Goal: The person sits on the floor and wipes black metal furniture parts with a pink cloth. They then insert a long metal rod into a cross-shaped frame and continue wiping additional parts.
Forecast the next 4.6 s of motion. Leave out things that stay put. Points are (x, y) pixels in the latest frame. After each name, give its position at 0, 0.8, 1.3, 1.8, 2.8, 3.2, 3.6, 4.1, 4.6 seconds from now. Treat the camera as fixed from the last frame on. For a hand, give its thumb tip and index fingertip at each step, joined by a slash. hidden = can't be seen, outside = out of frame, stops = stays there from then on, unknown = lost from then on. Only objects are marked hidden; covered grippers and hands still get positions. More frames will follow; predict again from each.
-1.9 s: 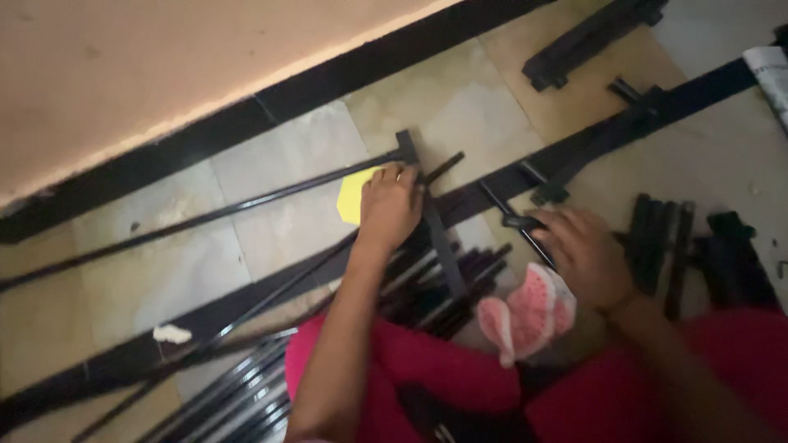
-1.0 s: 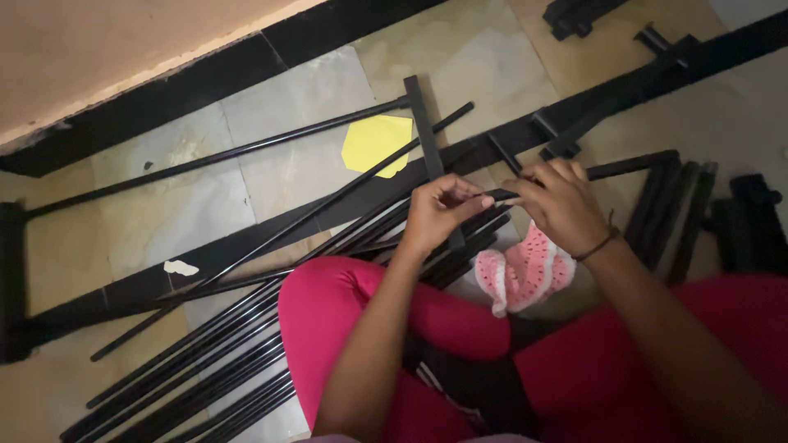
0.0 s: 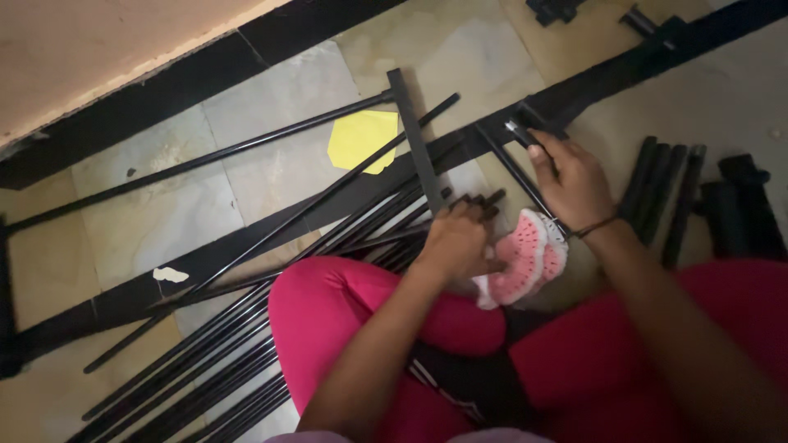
pink crocheted cloth: (523, 260) (451, 168) (447, 190) (501, 193) (464, 199) (462, 178) (422, 156) (458, 160) (434, 165)
short black metal tube: (532, 141) (476, 167) (465, 214) (553, 138) (667, 170) hidden hidden hidden hidden
short black metal tube: (518, 176) (518, 176) (518, 176) (518, 176) (518, 176) (518, 176) (513, 158) (489, 159) (465, 207)
left hand: (499, 265)/(487, 224) (445, 174)/(448, 168) (417, 156)/(432, 156) (505, 187)/(508, 151) (492, 189)/(479, 171) (466, 162)/(451, 157) (394, 149)/(391, 150) (416, 144)/(442, 141) (383, 136)/(397, 135)
right hand: (533, 150)/(534, 134) (497, 178)/(497, 170) (473, 210)/(476, 238) (553, 141)/(533, 138) (655, 180)/(675, 171) (624, 162)/(640, 138) (518, 176)/(536, 162) (523, 187)/(519, 180) (501, 216)/(496, 227)

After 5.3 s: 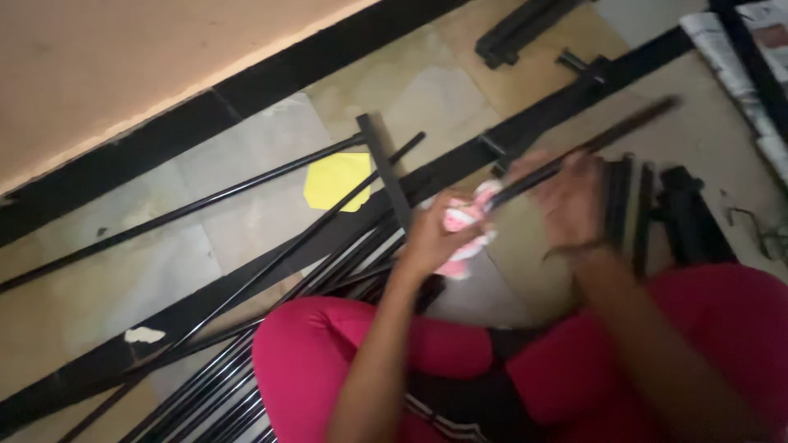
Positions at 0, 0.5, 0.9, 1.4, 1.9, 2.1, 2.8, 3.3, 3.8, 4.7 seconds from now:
pink crocheted cloth: (465, 229) (450, 237) (435, 244) (451, 233) (460, 235) (462, 234) (509, 237) (494, 246) (517, 244) (517, 244)
short black metal tube: (576, 154) (628, 177) hidden hidden hidden hidden hidden hidden hidden hidden
black rack frame with long rods: (172, 271) (172, 271) (172, 271) (172, 271) (91, 350) (77, 356) (94, 353) (181, 370) (180, 305) (405, 374)
black plastic crossbar with holes: (393, 188) (393, 188) (393, 188) (393, 188) (393, 188) (393, 188) (453, 154) (556, 139) (581, 59) (568, 129)
left hand: (483, 230)/(469, 201) (468, 226)/(443, 206) (461, 228)/(435, 209) (448, 245)/(444, 211) (222, 345)/(216, 328) (232, 354)/(223, 342) (247, 312)/(246, 292) (305, 306)/(308, 274) (196, 219)/(192, 208) (304, 280)/(324, 314)
right hand: (573, 152)/(565, 157) (609, 200)/(631, 193) (605, 191)/(621, 187) (464, 231)/(457, 211) (482, 208)/(478, 201) (485, 211)/(483, 202) (531, 203)/(539, 194) (537, 183)/(536, 179) (518, 186)/(484, 171) (652, 237)/(592, 239)

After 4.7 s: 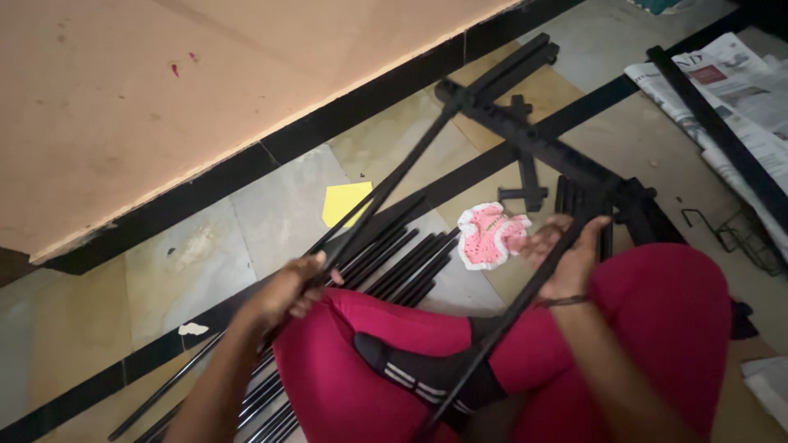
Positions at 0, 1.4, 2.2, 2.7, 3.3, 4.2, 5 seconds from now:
black rack frame with long rods: (394, 326) (448, 267) (432, 265) (409, 288) (373, 345) (411, 223) (404, 217)
black plastic crossbar with holes: (542, 145) (516, 139) (504, 144) (500, 149) (537, 161) (558, 199) (551, 202)
left hand: (319, 253)/(334, 282) (566, 160)/(581, 188) (550, 157)/(565, 201) (495, 192)/(492, 197) (391, 204)/(383, 221) (455, 144)/(467, 170) (455, 147)/(460, 172)
right hand: (603, 220)/(555, 225) (623, 177)/(592, 206) (629, 193)/(574, 206) (599, 200)/(562, 218) (460, 157)/(445, 168) (498, 162)/(460, 175) (491, 158)/(461, 183)

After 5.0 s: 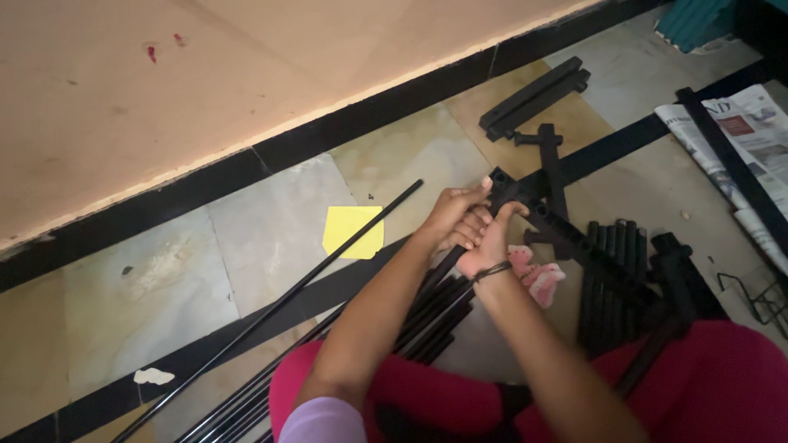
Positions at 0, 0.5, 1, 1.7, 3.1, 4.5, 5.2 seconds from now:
pink crocheted cloth: (536, 276) (536, 276) (536, 276) (536, 276) (536, 276) (560, 263) (606, 228)
black rack frame with long rods: (437, 274) (438, 275) (439, 272) (427, 275) (255, 363) (214, 334) (214, 334)
black plastic crossbar with holes: (579, 246) (575, 246) (570, 234) (603, 202) (603, 202) (603, 202) (623, 191)
left hand: (487, 181)/(487, 208) (484, 181)/(484, 208) (480, 168)/(479, 204) (452, 256)/(429, 221) (335, 376)/(317, 358) (445, 281)/(433, 273) (549, 181)/(566, 158)
right hand: (523, 195)/(486, 220) (521, 196)/(486, 217) (527, 197)/(483, 211) (539, 189)/(521, 195) (404, 255)/(397, 234) (582, 230)/(566, 225) (577, 239)/(591, 217)

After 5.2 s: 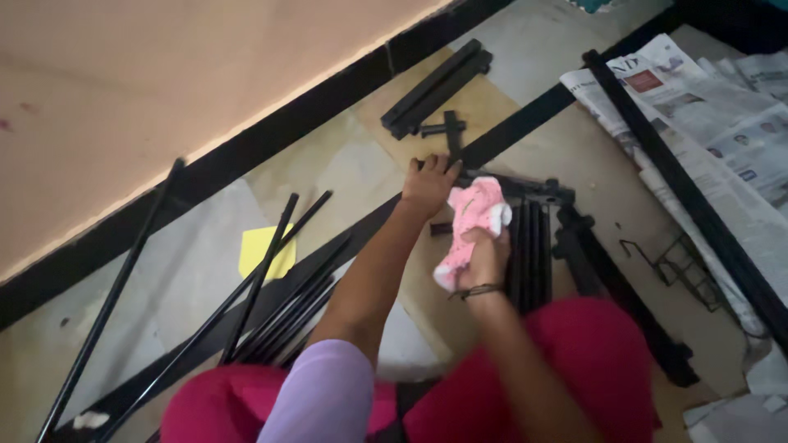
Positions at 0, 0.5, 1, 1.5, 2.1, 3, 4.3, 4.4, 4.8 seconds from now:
pink crocheted cloth: (474, 226) (466, 225) (433, 257) (350, 367) (347, 364) (451, 301) (427, 338) (424, 341) (398, 353)
black plastic crossbar with holes: (505, 185) (493, 179) (353, 278) (348, 266) (376, 254) (329, 337) (451, 270) (445, 290) (430, 296)
left hand: (445, 183)/(456, 159) (443, 211)/(436, 181) (336, 306)/(346, 298) (349, 288)/(364, 290) (378, 320)/(376, 297) (298, 359)/(321, 350) (385, 358)/(376, 335) (365, 340)/(351, 315) (390, 326)/(401, 321)
right hand: (468, 237)/(481, 213) (493, 215)/(488, 206) (470, 217)/(454, 206) (376, 333)/(358, 314) (369, 307)/(390, 266) (458, 249)/(444, 238) (456, 268)/(430, 274) (472, 264)/(432, 266) (457, 262)/(420, 264)

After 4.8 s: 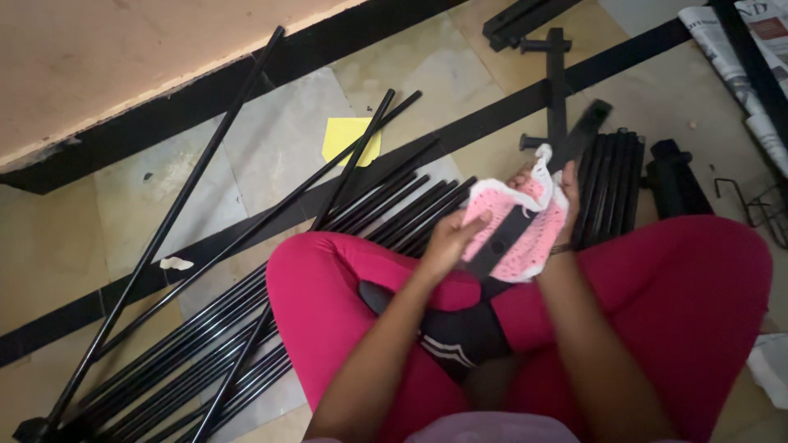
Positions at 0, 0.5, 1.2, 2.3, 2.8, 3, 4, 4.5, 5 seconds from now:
pink crocheted cloth: (516, 225) (443, 208) (527, 197) (525, 257) (530, 209) (513, 192) (456, 219) (479, 155) (450, 203)
black plastic crossbar with holes: (537, 193) (522, 199) (513, 226) (520, 205) (520, 214) (514, 211) (506, 216) (497, 233) (559, 200)
left hand: (488, 217)/(494, 218) (410, 221)/(423, 209) (539, 246)/(537, 198) (511, 301)/(514, 280) (536, 252)/(545, 225) (530, 216)/(543, 180) (441, 199)/(451, 200) (487, 117)/(483, 120) (430, 173)/(442, 173)
right hand: (570, 166)/(529, 164) (578, 166)/(552, 166) (536, 189)/(507, 183) (545, 169)/(517, 164) (531, 182)/(497, 168) (531, 181)/(500, 168) (538, 169)/(501, 165) (492, 190)/(478, 211) (612, 175)/(590, 184)

